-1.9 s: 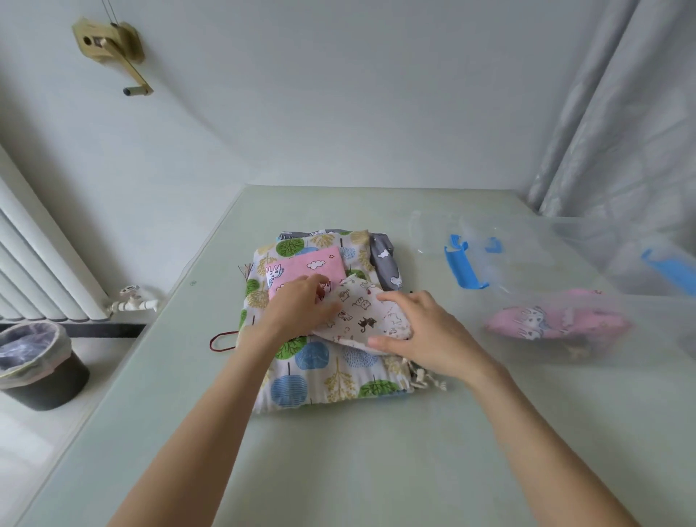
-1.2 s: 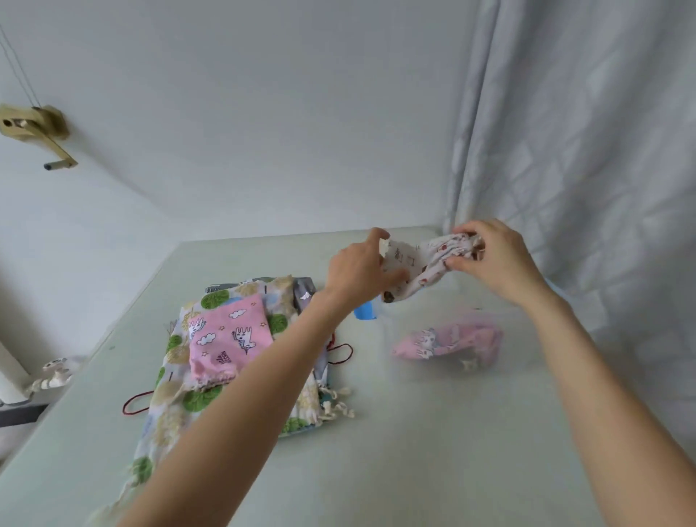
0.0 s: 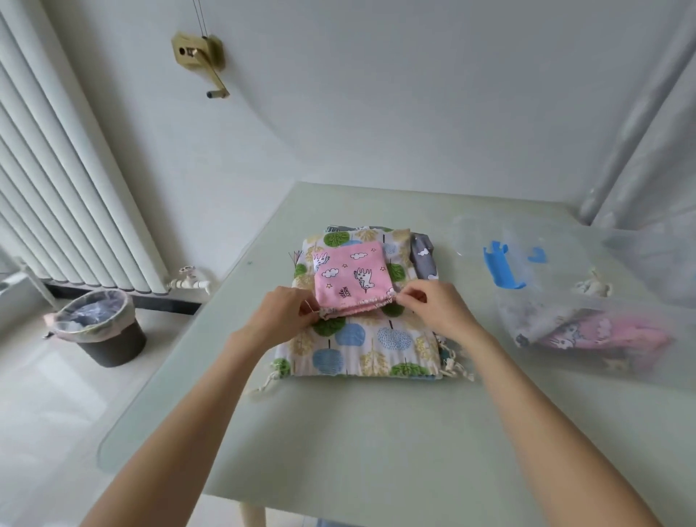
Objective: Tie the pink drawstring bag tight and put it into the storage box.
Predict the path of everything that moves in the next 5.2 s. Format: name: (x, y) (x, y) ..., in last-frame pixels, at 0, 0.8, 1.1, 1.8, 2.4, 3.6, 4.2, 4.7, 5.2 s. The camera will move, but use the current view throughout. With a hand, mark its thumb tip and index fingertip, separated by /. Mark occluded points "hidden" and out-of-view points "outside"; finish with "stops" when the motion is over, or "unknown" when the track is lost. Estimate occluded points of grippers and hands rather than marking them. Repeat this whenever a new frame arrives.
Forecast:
pink drawstring bag: (352, 278) (351, 275) (351, 281) (354, 280) (361, 271) (365, 254) (364, 267) (364, 276) (368, 274)
left hand: (317, 314)/(317, 309) (319, 250)/(309, 271) (325, 261)/(319, 282) (363, 245)/(374, 232) (378, 247)/(384, 248) (342, 202)/(344, 209) (349, 226)/(346, 229) (348, 245)/(351, 257) (382, 310)/(378, 304)
right hand: (397, 296)/(397, 302) (412, 244)/(419, 264) (405, 263)/(412, 286) (367, 251)/(365, 265) (391, 238)/(383, 241) (411, 224)/(405, 230) (407, 228)/(402, 239) (416, 282)/(403, 279) (395, 300)/(398, 299)

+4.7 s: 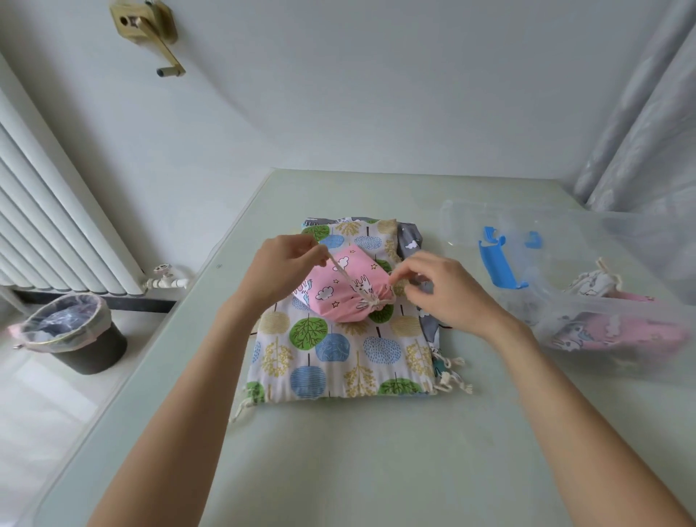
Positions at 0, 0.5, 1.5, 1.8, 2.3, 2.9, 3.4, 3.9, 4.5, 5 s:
pink drawstring bag: (344, 285) (348, 281) (341, 307) (350, 302) (361, 298) (369, 298) stops
left hand: (324, 247)/(329, 261) (367, 321)/(362, 314) (341, 343)/(340, 358) (338, 340)/(350, 335) (363, 330)/(373, 298) (381, 341)/(380, 307) (374, 324)/(377, 308) (372, 311)/(371, 305) (380, 319)/(372, 305) (379, 332)/(371, 317)
right hand: (404, 286)/(389, 284) (382, 308)/(385, 307) (369, 299)/(363, 306) (361, 323)/(348, 318) (372, 315)/(366, 311) (370, 316)/(371, 320) (381, 311)/(375, 317) (377, 314)/(371, 314) (387, 308)/(374, 308) (381, 312)/(379, 311)

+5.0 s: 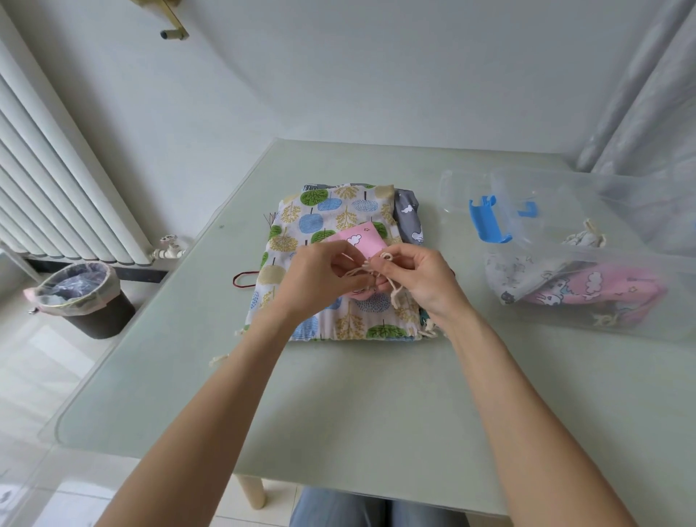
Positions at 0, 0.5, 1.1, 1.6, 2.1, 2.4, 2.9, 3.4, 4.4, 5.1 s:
pink drawstring bag: (363, 250) (360, 253) (359, 253) (363, 255) (361, 246) (352, 250) (355, 253) (356, 254) stops
left hand: (369, 282)/(362, 268) (362, 270)/(365, 265) (365, 273)/(360, 265) (359, 270)/(363, 262) (352, 272)/(356, 257) (349, 273)/(357, 241) (358, 265)/(363, 259) (339, 256)/(345, 257) (352, 286)/(354, 289) (351, 248)/(337, 247)
right hand: (371, 263)/(370, 262) (372, 274)/(371, 267) (370, 267)/(373, 266) (367, 271)/(369, 266) (368, 263)/(370, 256) (364, 256)/(361, 254) (368, 262)/(377, 256) (371, 260)/(385, 261) (385, 301)/(390, 297) (369, 281)/(395, 284)

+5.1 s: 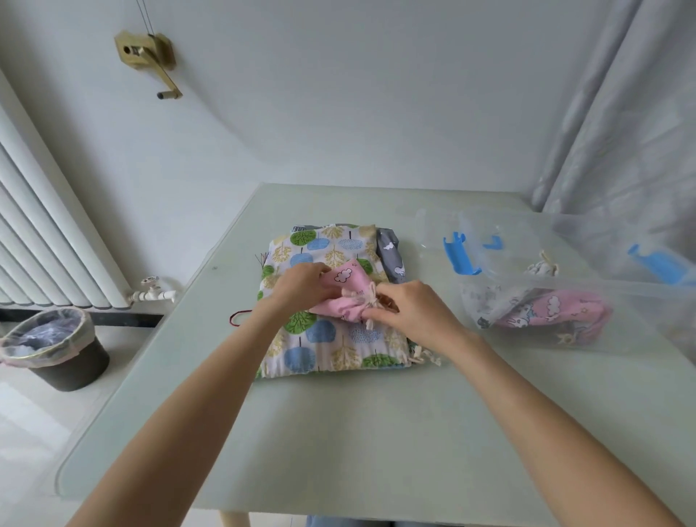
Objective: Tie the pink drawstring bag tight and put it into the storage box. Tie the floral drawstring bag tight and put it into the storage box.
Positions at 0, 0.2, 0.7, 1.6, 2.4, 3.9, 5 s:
pink drawstring bag: (344, 292) (357, 257) (521, 219) (514, 268) stops
floral drawstring bag: (326, 310) (326, 310) (326, 310) (326, 310) (323, 302) (323, 283) (321, 279)
left hand: (341, 282)/(328, 282) (347, 254)/(338, 267) (524, 214)/(510, 175) (343, 370)/(337, 337) (221, 360)/(224, 365) (259, 299)/(247, 326) (307, 254)/(312, 254)
right hand: (362, 312)/(385, 313) (394, 253)/(401, 250) (576, 213)/(580, 197) (392, 359)/(394, 331) (403, 355)/(406, 347) (389, 320)/(406, 322) (338, 259)/(336, 259)

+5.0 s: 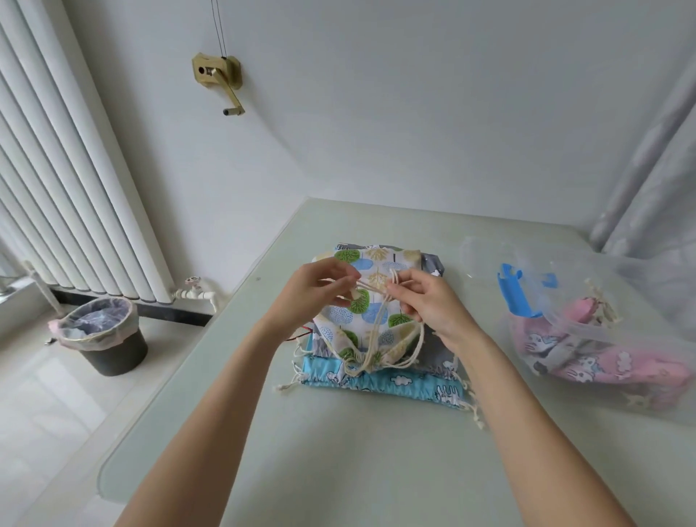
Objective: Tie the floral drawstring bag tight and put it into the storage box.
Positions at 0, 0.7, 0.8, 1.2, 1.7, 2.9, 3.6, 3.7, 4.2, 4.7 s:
left hand: (355, 279)/(360, 280) (389, 307)/(389, 303) (382, 302)/(382, 300) (382, 303)/(385, 317) (382, 314)/(398, 324) (376, 325)/(390, 334) (316, 285)/(331, 299) (306, 285)/(316, 304) (299, 319)/(293, 339) (298, 324)/(308, 337)
right hand: (386, 286)/(383, 286) (399, 274)/(393, 275) (399, 285)/(396, 280) (409, 295)/(398, 292) (404, 327)/(404, 312) (415, 321)/(418, 304) (444, 301)/(440, 302) (448, 300)/(441, 302) (452, 317)/(444, 324) (421, 308)/(412, 325)

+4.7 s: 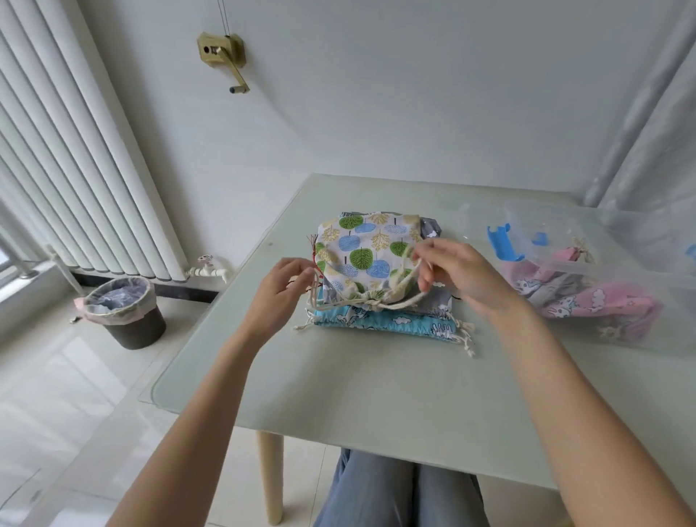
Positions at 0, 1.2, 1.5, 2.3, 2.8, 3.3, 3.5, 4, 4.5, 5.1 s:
floral drawstring bag: (368, 256) (366, 257) (365, 258) (360, 255) (360, 252) (370, 252) (373, 249) (371, 247) (368, 242) (370, 239)
left hand: (310, 269)/(319, 280) (353, 306)/(350, 299) (346, 303)/(347, 298) (346, 304)/(341, 312) (346, 310)/(352, 306) (360, 290)/(370, 264) (364, 285)/(380, 258) (365, 261)/(366, 259) (387, 269)/(379, 251) (381, 264)/(378, 259)
right hand: (416, 247)/(408, 264) (405, 310)/(419, 319) (415, 321)/(435, 339) (403, 268)/(390, 275) (366, 267)/(367, 263) (367, 274)/(361, 282) (368, 269)/(361, 282) (373, 255)/(368, 273) (384, 255)/(375, 262) (388, 258)/(385, 249)

